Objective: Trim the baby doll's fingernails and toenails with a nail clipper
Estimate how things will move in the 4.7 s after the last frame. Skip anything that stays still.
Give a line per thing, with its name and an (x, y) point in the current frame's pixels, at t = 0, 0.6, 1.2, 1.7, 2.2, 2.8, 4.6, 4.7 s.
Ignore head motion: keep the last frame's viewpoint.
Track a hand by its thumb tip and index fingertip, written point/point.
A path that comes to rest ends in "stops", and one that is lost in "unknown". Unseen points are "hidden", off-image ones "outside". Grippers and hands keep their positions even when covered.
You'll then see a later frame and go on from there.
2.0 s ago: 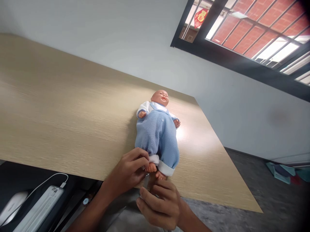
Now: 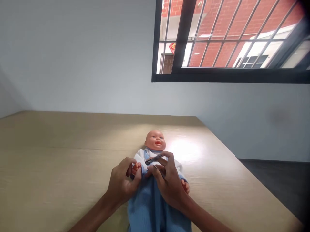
metal nail clipper: (154, 160) (143, 169) (139, 171) (144, 170) (143, 170) (141, 172) (141, 170) (139, 173)
baby doll in blue overalls: (156, 184) (157, 164) (153, 165) (152, 172) (151, 183) (151, 199) (153, 197) (152, 202)
left hand: (139, 166)/(138, 167) (142, 172)/(143, 163) (140, 168)/(143, 166) (138, 168)/(138, 160) (135, 167)/(135, 165) (134, 168)/(135, 168) (138, 166)/(136, 162) (136, 167)/(135, 164)
right hand: (152, 164)/(157, 157) (145, 171)/(138, 163) (145, 171)/(134, 169) (149, 176)/(145, 163) (149, 173)/(139, 163) (147, 173)/(134, 172) (145, 177)/(138, 178) (144, 175)/(137, 175)

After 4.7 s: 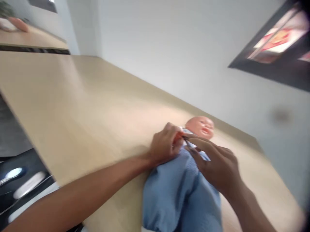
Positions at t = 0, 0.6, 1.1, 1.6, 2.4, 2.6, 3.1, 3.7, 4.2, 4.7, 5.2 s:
metal nail clipper: (190, 142) (193, 147) (190, 152) (186, 152) (186, 153) (186, 154) (185, 154) (191, 153) (242, 144) (289, 186) (307, 214)
baby doll in blue overalls: (186, 174) (189, 176) (188, 177) (187, 176) (188, 176) (188, 177) (187, 178) (191, 177) (203, 160) (201, 167) (206, 163)
left hand: (181, 138)/(182, 134) (179, 140)/(180, 138) (181, 139)/(181, 139) (180, 139)/(180, 139) (180, 140)/(176, 141) (180, 140)/(177, 140) (179, 141)/(177, 141) (174, 135)/(174, 141) (186, 148)/(178, 151) (234, 190)/(240, 191) (242, 193)/(243, 197)
right hand: (192, 147)/(187, 142) (194, 151)/(190, 142) (193, 150)/(186, 150) (192, 152)/(183, 151) (191, 153)/(183, 150) (192, 154)/(183, 150) (192, 156)/(182, 151) (196, 152)/(190, 147) (243, 146)/(240, 136) (301, 202)/(295, 179) (292, 223)/outside

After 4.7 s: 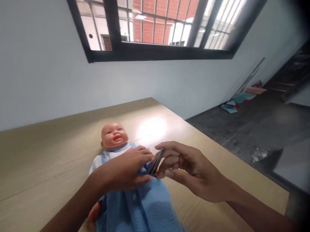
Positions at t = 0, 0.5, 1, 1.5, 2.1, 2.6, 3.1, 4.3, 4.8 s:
metal nail clipper: (157, 162) (175, 152) (166, 170) (169, 165) (168, 162) (161, 168) (155, 175) hidden (158, 165)
baby doll in blue overalls: (126, 190) (128, 178) (129, 172) (129, 162) (128, 160) (125, 170) (124, 173) (124, 169) (124, 168)
left hand: (154, 173)/(156, 170) (158, 167)/(160, 167) (157, 164)/(162, 166) (158, 167)/(159, 170) (158, 168)/(162, 168) (157, 165)/(161, 170) (156, 165)/(161, 169) (155, 163)/(162, 165) (157, 161)/(162, 165)
right hand: (165, 170)/(156, 149) (176, 166)/(183, 150) (165, 180)/(175, 164) (163, 174)/(171, 161) (164, 172)/(173, 154) unknown

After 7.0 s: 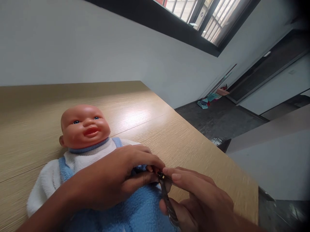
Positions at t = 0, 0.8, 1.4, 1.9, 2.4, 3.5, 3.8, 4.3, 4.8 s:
metal nail clipper: hidden (169, 192) (164, 182) (164, 183) (156, 179) (173, 187) hidden hidden hidden
baby doll in blue overalls: (104, 190) (104, 195) (102, 193) (102, 193) (106, 195) outside outside outside outside
left hand: (161, 176)/(170, 180) (159, 178)/(167, 185) (156, 176)/(164, 187) (158, 176)/(163, 187) (157, 178)/(163, 183) outside unknown

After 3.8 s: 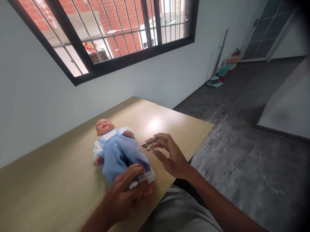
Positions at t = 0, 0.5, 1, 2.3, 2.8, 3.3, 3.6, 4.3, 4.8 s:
metal nail clipper: (150, 143) (155, 183) (149, 189) hidden (147, 186) (143, 183) (139, 189) (128, 204) (139, 178)
baby doll in blue overalls: (119, 151) (116, 149) (116, 150) (112, 152) stops
left hand: (141, 187)/(149, 185) (136, 178)/(140, 176) (136, 178)/(140, 174) (139, 178)/(140, 173) (136, 180)/(140, 175) (136, 182)/(139, 176) (136, 181)/(139, 177) (135, 183)/(140, 179) (136, 181)/(140, 175)
right hand: (152, 148)/(151, 136) (159, 195)/(171, 179) (156, 196)/(159, 183) unknown

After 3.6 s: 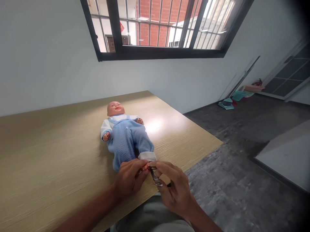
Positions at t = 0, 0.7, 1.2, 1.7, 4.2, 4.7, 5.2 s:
metal nail clipper: (155, 175) (147, 185) (153, 166) (147, 170) (136, 191) (142, 158) (131, 157)
left hand: (147, 168)/(149, 166) (146, 170)/(151, 168) (145, 168)/(149, 164) (143, 169)/(147, 172) (144, 172)/(147, 165) (141, 168)/(146, 165) (139, 168)/(141, 175)
right hand: (159, 178)/(155, 164) (151, 179)/(138, 172) (155, 172)/(155, 153) (151, 171)/(140, 157) (143, 184)/(131, 175) (143, 164)/(140, 145) (133, 163)/(123, 152)

